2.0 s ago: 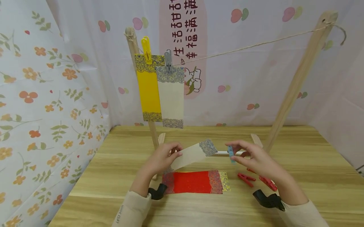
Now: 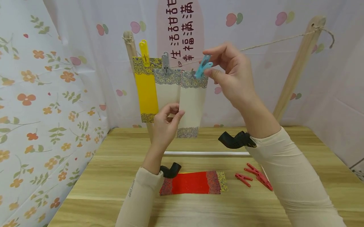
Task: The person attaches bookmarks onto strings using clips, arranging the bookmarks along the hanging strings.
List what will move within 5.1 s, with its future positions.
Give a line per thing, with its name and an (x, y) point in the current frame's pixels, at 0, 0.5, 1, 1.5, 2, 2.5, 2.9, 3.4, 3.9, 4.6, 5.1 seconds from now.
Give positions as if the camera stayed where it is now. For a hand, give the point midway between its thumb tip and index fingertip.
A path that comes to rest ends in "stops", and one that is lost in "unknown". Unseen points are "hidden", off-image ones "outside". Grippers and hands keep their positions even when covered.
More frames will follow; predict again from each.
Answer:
light blue clip: (203, 67) (197, 47) (194, 53) (194, 58) (195, 62) (194, 64) stops
left hand: (185, 110) (185, 108) (184, 108) (186, 109) (187, 107) (187, 108) (184, 113) (183, 126) (186, 138) (192, 158) (198, 170)
right hand: (206, 61) (198, 39) (194, 46) (193, 51) (194, 56) (191, 59) (192, 58) (201, 57) (217, 79) (240, 127) (246, 146)

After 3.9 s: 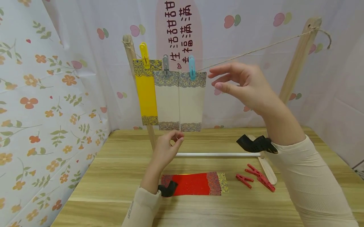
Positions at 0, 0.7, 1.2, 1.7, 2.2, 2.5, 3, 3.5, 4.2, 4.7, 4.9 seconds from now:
red clip: (253, 170) (253, 170) (253, 170) (253, 170) (253, 170) (252, 170) (253, 172) (255, 169) (253, 164) (251, 162) (250, 160)
left hand: (186, 138) (193, 158) (199, 170) (200, 178) (201, 184) (200, 185) (199, 185) (198, 182) (198, 179) (200, 179) (201, 178)
right hand: (215, 79) (239, 126) (246, 144) (250, 157) (250, 169) (250, 174) (254, 178) (253, 172) (249, 161) (250, 159) (249, 157)

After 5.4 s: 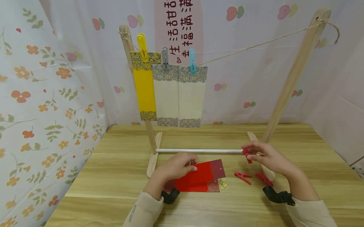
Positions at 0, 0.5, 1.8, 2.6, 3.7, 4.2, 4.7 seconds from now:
red bookmark with patterned ends: (195, 175) (195, 168) (204, 137) (204, 118) (212, 102) (213, 101) (215, 100)
red clip: (247, 155) (244, 151) (239, 119) (232, 83) (225, 45) (221, 51) (220, 56)
left hand: (199, 171) (199, 163) (202, 136) (201, 116) (207, 99) (207, 99) (210, 97)
right hand: (246, 153) (244, 150) (242, 117) (237, 77) (229, 31) (223, 38) (220, 45)

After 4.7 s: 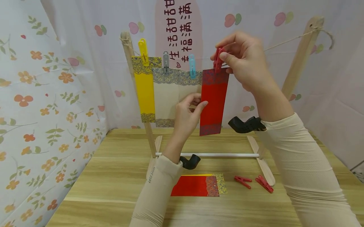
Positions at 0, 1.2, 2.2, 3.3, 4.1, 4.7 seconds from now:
red clip: (243, 182) (243, 182) (243, 182) (243, 182) (241, 182) (241, 168)
left hand: (209, 100) (203, 111) (195, 150) (196, 179) (195, 189) (194, 189)
right hand: (218, 49) (226, 57) (244, 123) (243, 175) (248, 184) (243, 169)

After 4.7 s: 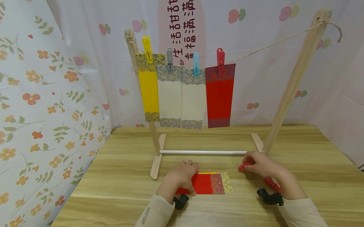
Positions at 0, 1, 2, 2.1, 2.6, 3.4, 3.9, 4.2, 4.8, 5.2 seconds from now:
red bookmark with patterned ends: (195, 184) (195, 178) (199, 176) (200, 175) (204, 169) (217, 152) (224, 141) (228, 136) (234, 121) (237, 114)
red clip: (246, 165) (243, 156) (247, 148) (247, 147) (250, 144) (255, 125) (254, 107) (253, 94) (255, 68) (256, 44)
left hand: (198, 187) (199, 180) (205, 172) (205, 171) (207, 165) (216, 150) (223, 140) (225, 135) (230, 120) (232, 112)
right hand: (247, 167) (243, 154) (247, 144) (247, 143) (250, 140) (257, 122) (256, 103) (254, 89) (257, 62) (260, 34)

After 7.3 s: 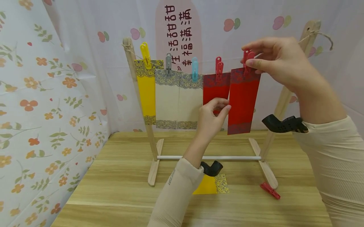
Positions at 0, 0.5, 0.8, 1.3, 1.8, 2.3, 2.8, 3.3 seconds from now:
left hand: (233, 104) (230, 108) (227, 112) (225, 124) (214, 138) (202, 151) (198, 165) (198, 174)
right hand: (247, 56) (252, 49) (263, 48) (274, 71) (270, 109) (270, 141) (270, 165) (269, 178)

